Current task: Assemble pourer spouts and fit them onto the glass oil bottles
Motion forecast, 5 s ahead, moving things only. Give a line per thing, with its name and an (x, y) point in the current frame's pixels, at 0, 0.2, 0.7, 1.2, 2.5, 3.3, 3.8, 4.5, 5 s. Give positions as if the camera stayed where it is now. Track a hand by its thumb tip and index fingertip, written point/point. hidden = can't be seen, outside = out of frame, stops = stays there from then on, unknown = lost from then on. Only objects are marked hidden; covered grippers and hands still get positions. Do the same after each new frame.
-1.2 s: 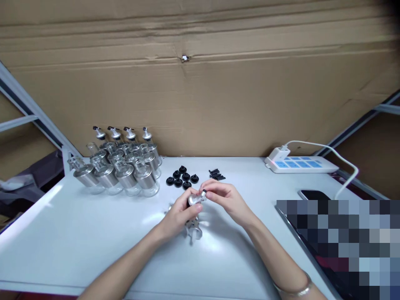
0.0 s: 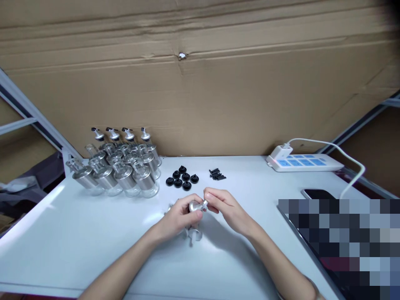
silver metal spout cover: (197, 206) (198, 206) (199, 204) (194, 200) (197, 204) (197, 208) (201, 193) (196, 209) (192, 203)
black pourer stopper: hidden (190, 206) (191, 208) (193, 210) (195, 213) (194, 201) (194, 194) (190, 208) (186, 201)
left hand: (205, 211)/(203, 210) (201, 210)/(203, 204) (200, 204)/(203, 206) (195, 192)/(195, 202) (195, 196)/(196, 206) (206, 212)/(194, 207) (193, 198)/(194, 192) (193, 211)/(190, 207) (188, 203)/(186, 202)
right hand: (203, 192)/(216, 206) (204, 192)/(219, 204) (202, 189)/(213, 205) (223, 178)/(223, 178) (222, 188)/(219, 187) (202, 199)/(204, 205) (210, 188)/(204, 192) (197, 206)/(203, 219) (194, 205)/(191, 212)

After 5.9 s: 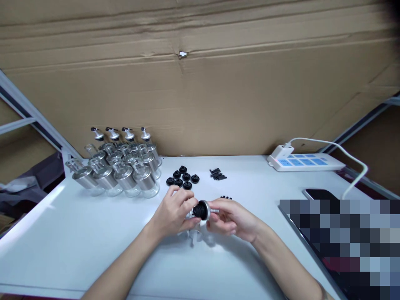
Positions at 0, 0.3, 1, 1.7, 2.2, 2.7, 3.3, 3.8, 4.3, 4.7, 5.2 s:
silver metal spout cover: (207, 211) (205, 216) (193, 203) (194, 203) (209, 193) (199, 212) (198, 211) (197, 209) (197, 223) (197, 223) (200, 220)
black pourer stopper: (199, 211) (199, 215) (189, 203) (188, 202) (175, 192) (173, 180) (176, 188) (175, 190) (175, 190) (177, 186) (175, 183)
left hand: (198, 216)/(200, 204) (200, 222)/(200, 215) (188, 196)/(184, 208) (184, 188)/(177, 207) (173, 182)/(169, 200) (175, 179)/(175, 178) (173, 190)/(179, 185) (172, 189)/(179, 186) (172, 189)/(179, 186) (175, 183)/(181, 182) (189, 191)/(192, 191)
right hand: (206, 204)/(216, 219) (201, 207)/(214, 224) (194, 203)/(193, 213) (204, 200)/(196, 199) (215, 193)/(209, 190) (205, 212)/(204, 217) (203, 211)/(201, 207) (204, 208)/(201, 208) (205, 224)/(204, 230) (205, 224)/(201, 225) (205, 227)/(201, 223)

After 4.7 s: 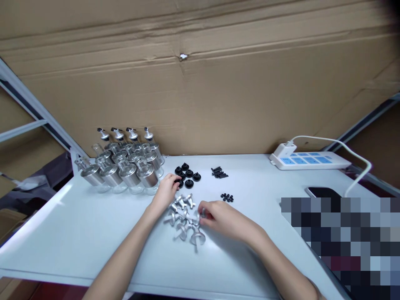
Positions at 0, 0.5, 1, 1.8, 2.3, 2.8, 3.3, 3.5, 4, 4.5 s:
steel-sleeved glass oil bottle: (151, 148) (151, 148) (151, 148) (151, 148) (151, 148) (152, 150) (155, 134) (145, 162) (138, 188) (139, 191)
silver pourer spout with black lever: (148, 134) (148, 134) (148, 134) (148, 134) (148, 134) (148, 135) (163, 97) (153, 121) (135, 167) (135, 168)
left hand: (177, 181)/(183, 180) (190, 188)/(194, 188) (183, 183)/(191, 188) (170, 178)/(178, 179) (143, 177)/(141, 174) (151, 182)/(153, 189) (152, 185)/(154, 192) (130, 180)/(141, 177) (117, 179)/(126, 173) (119, 177)/(127, 173)
right hand: (205, 219)/(201, 221) (205, 223)/(202, 218) (204, 234)/(196, 209) (196, 207)/(189, 189) (164, 155)/(163, 149) (146, 144)/(147, 136) (156, 105)/(162, 97) (151, 129)/(153, 127) (130, 176)/(134, 166) (131, 178)/(136, 168)

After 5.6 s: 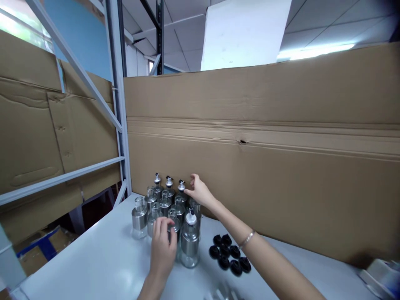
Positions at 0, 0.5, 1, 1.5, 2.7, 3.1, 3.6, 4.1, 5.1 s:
steel-sleeved glass bottle with pourer: (181, 199) (181, 193) (164, 231) (164, 246) (172, 233) stops
steel-sleeved glass bottle with pourer: (169, 194) (169, 194) (169, 194) (169, 194) (168, 194) (167, 196) (164, 172) (156, 201) (157, 224)
left hand: (170, 227)/(174, 226) (167, 225)/(172, 227) (131, 219)/(136, 217) (147, 215)/(148, 210) (152, 223)/(152, 221) (157, 219)/(158, 222) (157, 220)/(159, 214) (129, 224)/(132, 221) (130, 218)/(134, 214)
right hand: (184, 189)/(188, 177) (179, 179)/(181, 172) (166, 202)/(173, 187) (170, 228)/(167, 215) (166, 183)/(166, 178) (163, 182)/(165, 179) (167, 160)/(167, 153) (155, 185)/(155, 179) (151, 183)/(153, 175)

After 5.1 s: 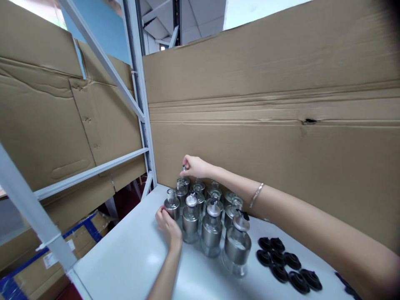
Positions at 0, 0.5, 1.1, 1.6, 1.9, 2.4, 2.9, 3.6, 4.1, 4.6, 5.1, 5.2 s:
steel-sleeved glass oil bottle: (237, 251) (237, 251) (237, 251) (237, 251) (237, 251) (237, 251) (237, 251) (241, 253) (239, 251) (246, 262) (250, 264) (250, 264)
silver pourer spout with black lever: (241, 222) (241, 222) (241, 222) (241, 222) (241, 222) (241, 222) (241, 222) (241, 221) (241, 221) (248, 229) (256, 232) (256, 232)
steel-sleeved glass bottle with pourer: (185, 182) (185, 185) (169, 166) (166, 207) (173, 209) (174, 209) (174, 210) stops
left hand: (161, 212)/(164, 208) (168, 211)/(166, 205) (148, 208)/(150, 205) (146, 202)/(155, 203) (154, 200)/(166, 202) (166, 199)/(176, 199) (169, 202)/(170, 197) (254, 270)/(233, 231) (247, 260)/(246, 242) (255, 268)/(244, 248) (264, 278)/(251, 253) (264, 280)/(252, 257)
right hand: (180, 177)/(181, 167) (182, 177)/(181, 171) (177, 149)/(178, 139) (169, 186)/(169, 175) (173, 192)/(172, 183) (178, 197)/(173, 189) (183, 180)/(180, 176) (240, 231)/(240, 209) (237, 225)/(234, 204) (236, 230)/(239, 225) (231, 234)/(254, 241) (231, 237)/(254, 241)

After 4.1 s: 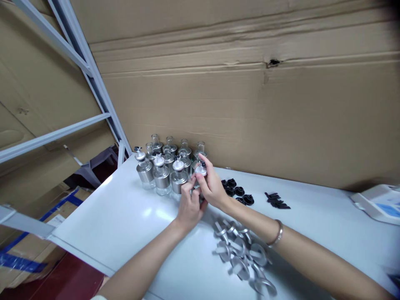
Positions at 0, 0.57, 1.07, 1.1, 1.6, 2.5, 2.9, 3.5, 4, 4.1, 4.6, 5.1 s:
steel-sleeved glass oil bottle: (199, 192) (203, 198) (205, 198) (205, 198) (205, 200) (201, 192) stops
silver pourer spout with black lever: (201, 169) (205, 175) (208, 175) (207, 175) (206, 169) (203, 166) (216, 173) (282, 236) (304, 234) (301, 239) (280, 236) (275, 232)
left hand: (205, 197)/(203, 184) (209, 200)/(199, 188) (215, 205)/(208, 191) (215, 205)/(208, 194) (215, 208)/(207, 197) (212, 196)/(202, 180) (209, 197)/(196, 175) (207, 192)/(198, 175) (280, 232)/(275, 208) (291, 243)/(281, 216) (279, 242)/(280, 225) (276, 242)/(280, 229)
right hand: (196, 173)/(195, 157) (194, 177)/(197, 173) (185, 179)/(205, 181) (185, 182)/(205, 182) (189, 176)/(206, 176) (193, 146)/(201, 159) (196, 166)/(211, 180) (249, 228)/(275, 246) (310, 214)/(291, 227) (302, 220)/(291, 230) (293, 228)/(286, 231) (283, 229)/(278, 233)

